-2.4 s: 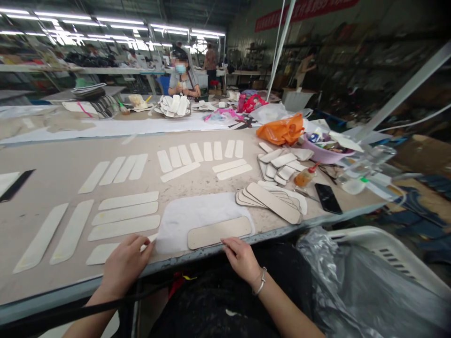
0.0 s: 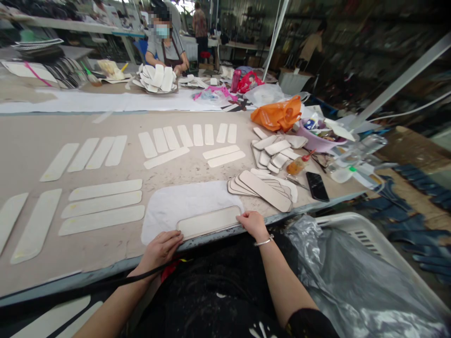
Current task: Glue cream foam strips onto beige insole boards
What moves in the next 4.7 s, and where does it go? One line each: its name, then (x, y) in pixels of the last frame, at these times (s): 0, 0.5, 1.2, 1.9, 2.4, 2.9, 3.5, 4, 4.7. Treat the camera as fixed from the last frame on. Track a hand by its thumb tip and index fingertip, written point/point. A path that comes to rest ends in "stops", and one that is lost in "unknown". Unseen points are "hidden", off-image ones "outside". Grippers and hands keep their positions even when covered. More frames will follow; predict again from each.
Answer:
left hand: (180, 244)/(184, 238) (180, 243)/(183, 239) (181, 245)/(184, 240) (173, 237)/(175, 233) (207, 216)/(208, 216) (207, 216)/(209, 217) (207, 217)/(208, 217) (207, 218)/(209, 216) (228, 242)/(224, 218)
right hand: (239, 217)/(241, 224) (239, 217)/(241, 222) (239, 215)/(240, 220) (239, 215)/(240, 220) (238, 215)/(240, 220) (239, 215)/(240, 220) (244, 214)/(246, 215) (214, 235)/(221, 213) (229, 228)/(234, 210)

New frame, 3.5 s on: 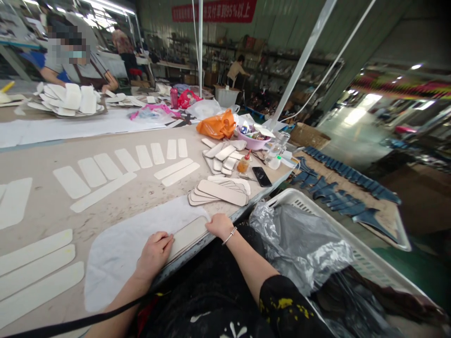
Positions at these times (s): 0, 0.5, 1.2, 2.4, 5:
beige insole board: (185, 239) (185, 239) (185, 239) (209, 171) hidden
cream foam strip: (185, 237) (177, 243) (177, 243) (212, 171) hidden
cream foam strip: (37, 296) (37, 296) (37, 296) (37, 296) (136, 271)
left hand: (173, 241)/(174, 240) (173, 241)/(175, 239) (201, 256)/(191, 234) (136, 282)/(136, 264) unknown
right hand: (210, 222)/(213, 222) (184, 256)/(186, 230) (199, 242)/(201, 222) (224, 177)/(224, 179) (189, 234)/(190, 238)

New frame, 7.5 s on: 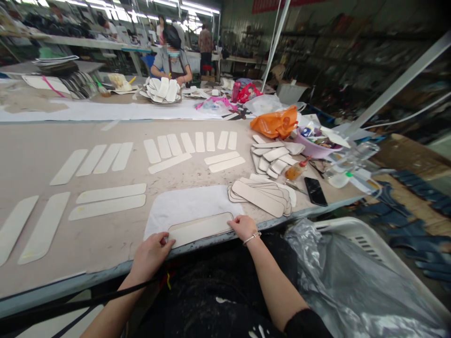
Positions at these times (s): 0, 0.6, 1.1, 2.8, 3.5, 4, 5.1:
cream foam strip: (200, 229) (201, 229) (202, 229) (250, 218) (201, 222) (202, 221) (201, 225)
left hand: (171, 239)/(168, 237) (175, 238)/(171, 242) (180, 236)/(179, 232) (251, 215)/(248, 210) (175, 223)/(170, 221) (177, 220)/(173, 218) (170, 227)/(167, 220)

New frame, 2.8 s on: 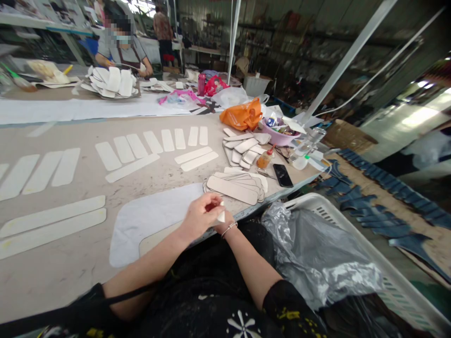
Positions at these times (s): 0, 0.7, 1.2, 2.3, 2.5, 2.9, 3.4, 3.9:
cream foam strip: (221, 213) (176, 227) stops
left hand: (222, 209)/(218, 205) (144, 234)/(139, 233) (147, 230)/(143, 229) (140, 240)/(136, 233) (134, 251)/(138, 244) (142, 254)/(148, 245) (144, 252)/(149, 245) (140, 250)/(144, 243)

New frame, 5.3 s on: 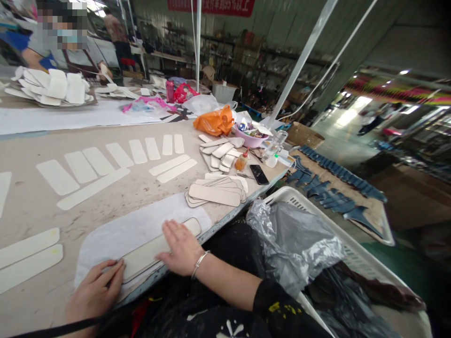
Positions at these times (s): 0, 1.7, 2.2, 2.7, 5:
beige insole board: (153, 255) hidden (188, 212) (211, 193) hidden
cream foam strip: (151, 252) hidden (185, 210) (210, 191) hidden

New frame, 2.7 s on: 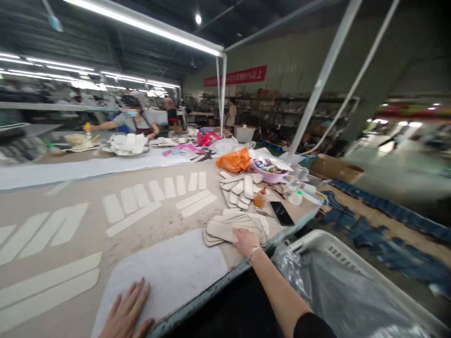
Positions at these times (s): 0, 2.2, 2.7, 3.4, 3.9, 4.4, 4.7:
cream foam strip: (46, 300) hidden (150, 301) (177, 288) stops
right hand: (238, 244)/(235, 234) (184, 272)/(181, 267) (190, 284)/(190, 284) (216, 266)/(214, 259) stops

